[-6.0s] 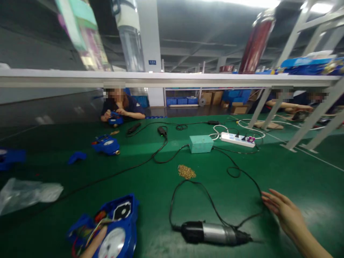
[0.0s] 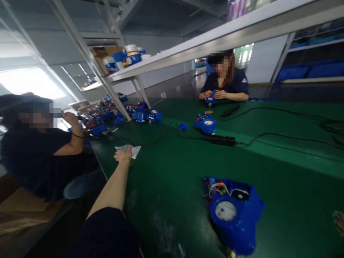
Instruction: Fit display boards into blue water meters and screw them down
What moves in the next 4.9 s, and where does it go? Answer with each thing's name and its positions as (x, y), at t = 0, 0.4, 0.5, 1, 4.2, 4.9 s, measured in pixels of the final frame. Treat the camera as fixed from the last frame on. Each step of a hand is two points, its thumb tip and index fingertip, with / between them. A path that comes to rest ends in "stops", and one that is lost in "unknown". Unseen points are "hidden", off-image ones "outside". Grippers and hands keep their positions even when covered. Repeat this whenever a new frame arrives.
blue water meter: (235, 214) (228, 207) (230, 207) outside hidden hidden
blue cover with display board: (211, 188) (207, 181) (209, 181) (238, 225) hidden hidden
left hand: (132, 145)/(125, 143) (214, 203)/(213, 216) (225, 214)/(226, 204) outside unknown

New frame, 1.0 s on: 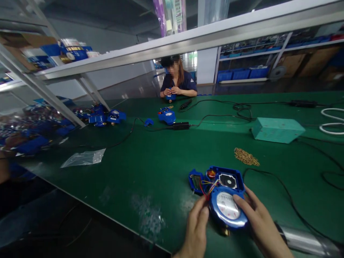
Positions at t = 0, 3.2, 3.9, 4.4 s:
blue water meter: (227, 199) hidden hidden (191, 171)
blue cover with display board: (197, 182) hidden hidden (174, 163)

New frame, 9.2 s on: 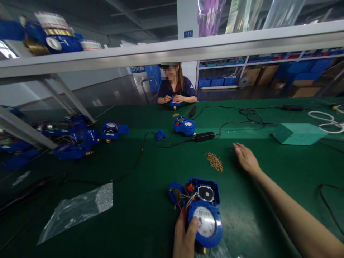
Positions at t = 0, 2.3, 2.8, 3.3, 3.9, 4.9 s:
blue water meter: (204, 215) hidden hidden (208, 224) (209, 210) (208, 211)
blue cover with display board: (176, 193) hidden hidden (176, 206) (178, 186) (208, 168)

